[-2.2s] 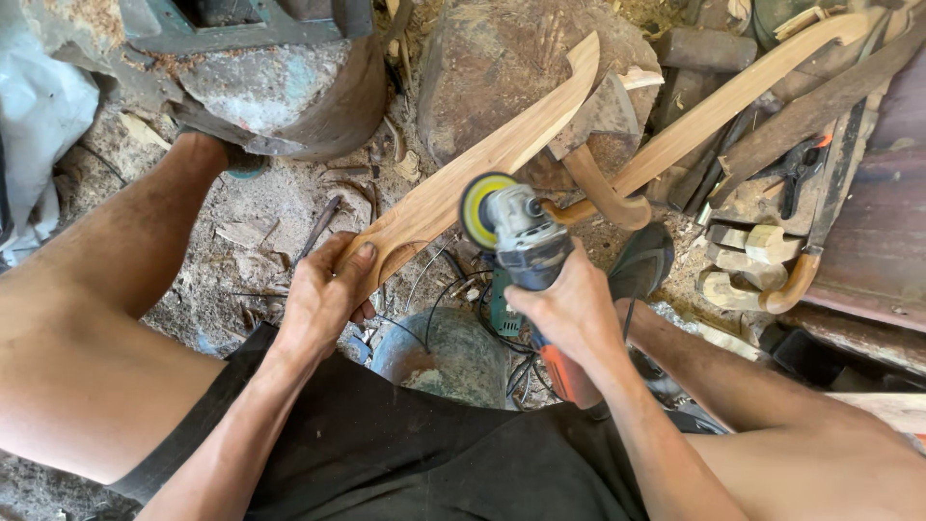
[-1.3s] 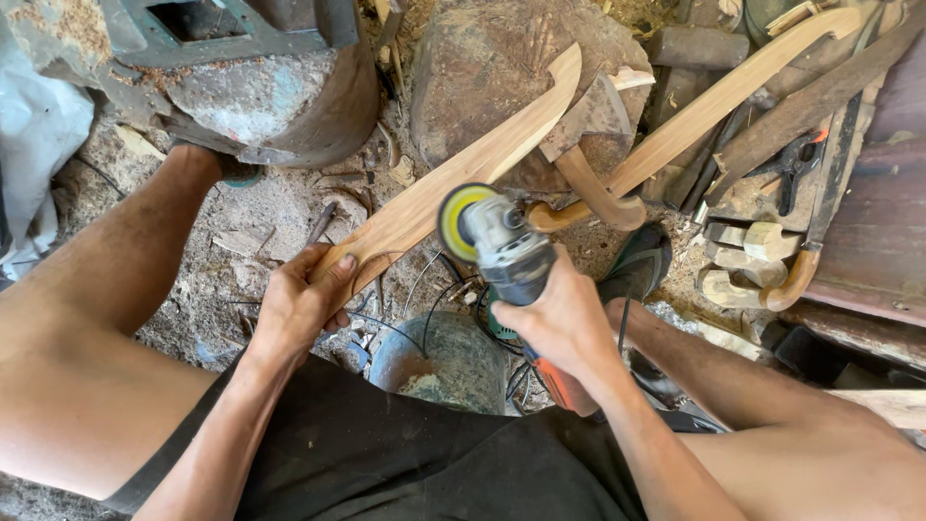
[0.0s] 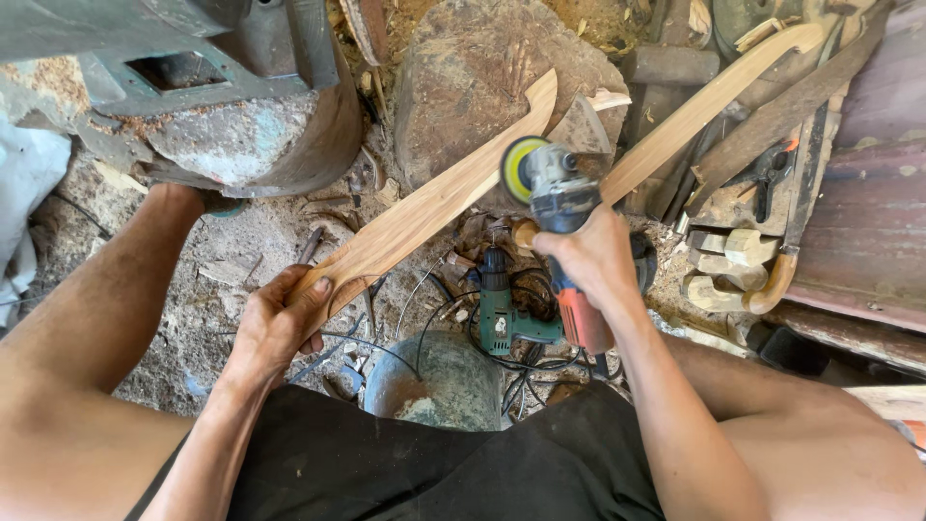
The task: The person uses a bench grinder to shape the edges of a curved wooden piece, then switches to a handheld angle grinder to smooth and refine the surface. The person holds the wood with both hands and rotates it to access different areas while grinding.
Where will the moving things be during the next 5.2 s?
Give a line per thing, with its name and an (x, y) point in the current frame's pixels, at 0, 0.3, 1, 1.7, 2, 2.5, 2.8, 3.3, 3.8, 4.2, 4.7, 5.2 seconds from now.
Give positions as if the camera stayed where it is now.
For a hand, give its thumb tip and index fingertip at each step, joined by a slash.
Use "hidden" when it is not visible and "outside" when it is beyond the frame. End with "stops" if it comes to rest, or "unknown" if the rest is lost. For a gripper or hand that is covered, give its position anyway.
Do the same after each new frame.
curved wooden sheath piece: (428, 207) (417, 201) (399, 195) (404, 193) (404, 192) (398, 193) (396, 192) (394, 187) (395, 188) (397, 187) (393, 185) (418, 219)
orange and black angle grinder: (566, 229) (621, 212) (581, 195) (589, 180) (598, 175) (521, 239) (561, 207) (620, 157) (601, 154) (579, 176) (568, 190) (685, 172)
left hand: (325, 287)/(323, 282) (299, 266)/(309, 266) (287, 251)/(289, 247) (285, 248)/(287, 243) (284, 248)/(286, 245) (284, 245)/(287, 243) (283, 246)/(287, 241) (277, 232)/(282, 230) (279, 233)/(284, 231) (279, 233)/(281, 228) (276, 229)/(283, 227) (313, 289)/(341, 302)
right hand: (541, 249)/(557, 225) (589, 215)/(605, 197) (547, 215)/(554, 186) (560, 195)/(579, 169) (569, 192)/(586, 171) (506, 260)/(535, 218) (536, 235)/(559, 201) (590, 169)/(607, 143) (579, 171)/(599, 150) (551, 194)/(564, 164) (538, 208)/(556, 181) (653, 171)/(667, 153)

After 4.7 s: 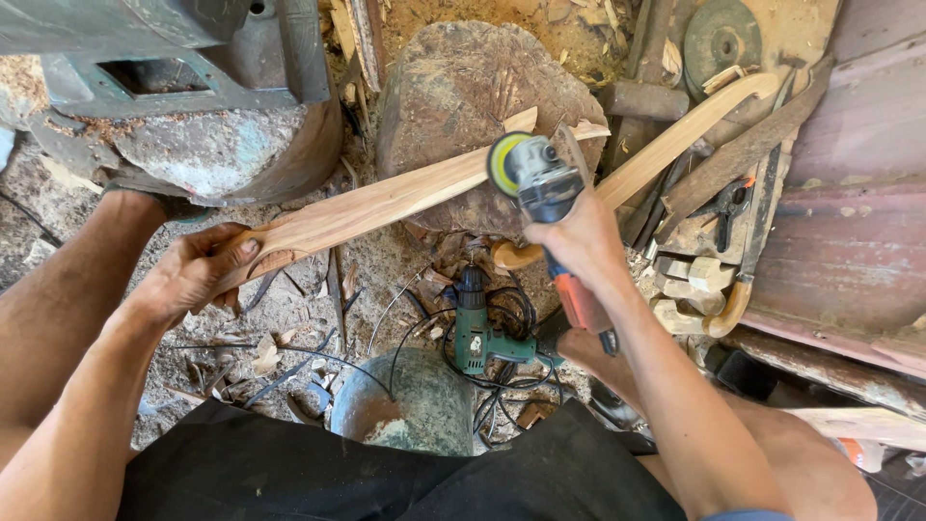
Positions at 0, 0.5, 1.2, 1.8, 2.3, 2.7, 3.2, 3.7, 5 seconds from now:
curved wooden sheath piece: (379, 203) (405, 239) (457, 271) (502, 251) (483, 237) (484, 236) (465, 222) (455, 209) (465, 160)
orange and black angle grinder: (556, 217) (669, 207) (640, 281) (622, 279) (621, 281) (619, 279) (617, 281) (615, 279) (647, 256)
left hand: (257, 246)/(263, 242) (296, 310)/(324, 323) (377, 375)/(398, 367) (467, 395)/(455, 345) (444, 357)/(434, 329) (442, 352)/(436, 327) (411, 321)/(411, 315) (425, 324)/(380, 308) (601, 363)/(605, 287)
right hand: (527, 233)/(544, 207) (638, 205)/(651, 188) (618, 266)/(625, 253) (606, 264)/(608, 257) (605, 263)/(611, 253) (601, 263)/(607, 253) (599, 264)/(605, 256) (598, 264)/(602, 258) (668, 234)/(637, 219)

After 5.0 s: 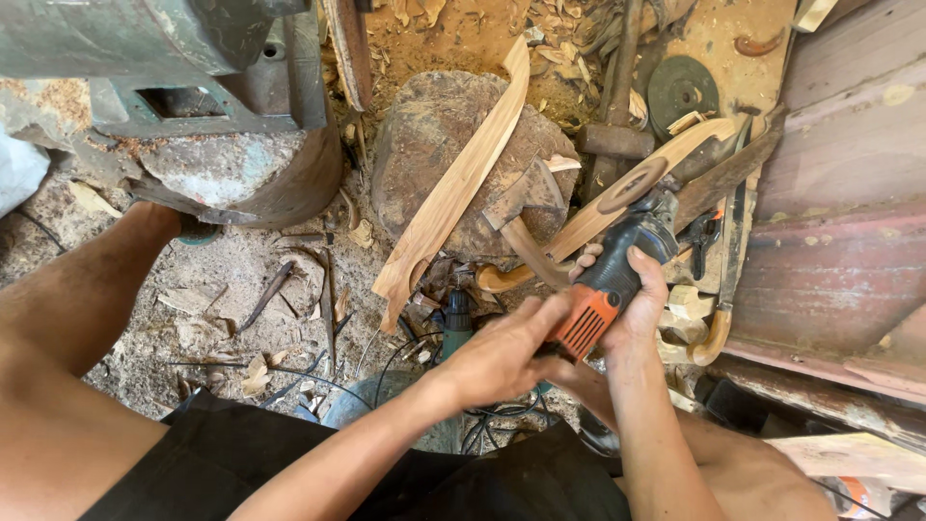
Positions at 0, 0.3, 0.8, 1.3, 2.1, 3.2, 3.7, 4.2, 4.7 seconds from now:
curved wooden sheath piece: (453, 191) (453, 191) (486, 175) (469, 203) (508, 271) (512, 299) (557, 288) (487, 292) (488, 294)
orange and black angle grinder: (616, 271) (604, 255) (707, 265) (696, 225) (724, 196) stops
left hand: (571, 365)/(573, 293) (568, 345)/(553, 274) (487, 225)/(463, 180) (445, 301)/(432, 235) (452, 331)/(451, 269) (441, 351)/(443, 290) (454, 361)/(492, 328) (416, 359)/(502, 307) (427, 370)/(504, 312)
right hand: (635, 251)/(608, 239) (595, 238)/(579, 241) (695, 257)/(695, 256) (687, 220)/(693, 218) (787, 159)/(748, 153) (738, 230)/(752, 172) (738, 221)/(729, 171) (744, 212)/(733, 187) (730, 203)/(721, 185)

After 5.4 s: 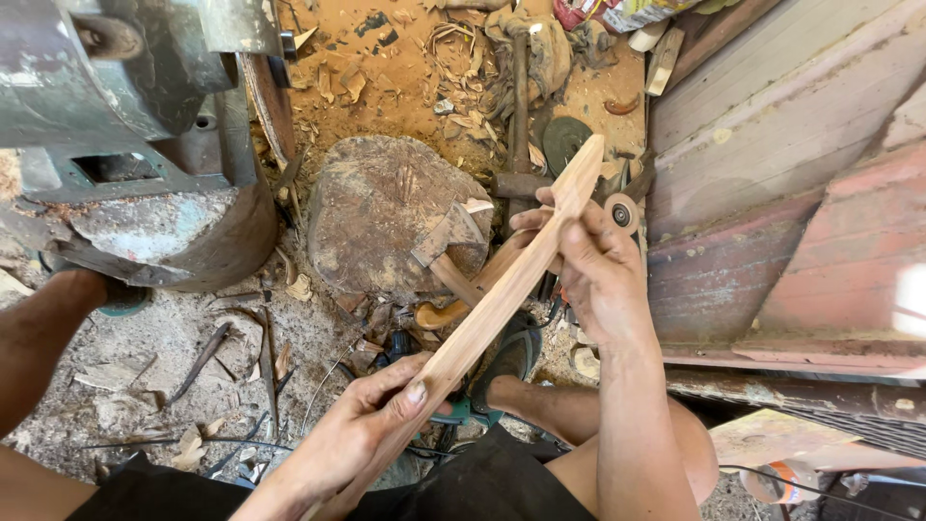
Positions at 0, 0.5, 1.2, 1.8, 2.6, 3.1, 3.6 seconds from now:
curved wooden sheath piece: (470, 336) (471, 301) (462, 314) (476, 240) (464, 216) (464, 229) (471, 222)
left hand: (423, 386)/(445, 362) (461, 408)/(419, 312) (432, 274)/(468, 285) (297, 257)/(301, 250) (120, 150)/(95, 201) (126, 153)/(74, 196) (292, 282)/(305, 274)
right hand: (574, 223)/(544, 196) (542, 209)/(538, 183) (477, 164)/(449, 143) (504, 156)/(461, 148) (504, 136)/(456, 125) (500, 144)/(453, 131) (515, 134)/(465, 122)

